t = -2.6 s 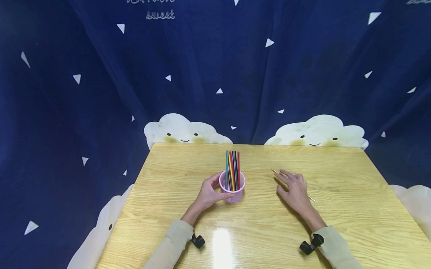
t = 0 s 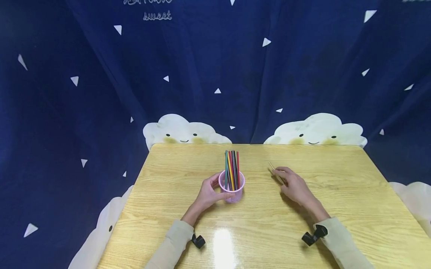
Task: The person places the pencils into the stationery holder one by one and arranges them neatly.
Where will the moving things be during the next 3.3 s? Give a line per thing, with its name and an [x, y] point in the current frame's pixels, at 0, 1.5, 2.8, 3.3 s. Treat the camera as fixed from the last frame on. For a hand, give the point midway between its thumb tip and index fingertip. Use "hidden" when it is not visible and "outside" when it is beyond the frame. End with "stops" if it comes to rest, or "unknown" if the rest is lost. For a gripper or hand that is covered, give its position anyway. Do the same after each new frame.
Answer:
yellow pencil: [284, 181] [246, 157] [236, 167] [231, 171]
right hand: [280, 177] [248, 157] [239, 165] [235, 172]

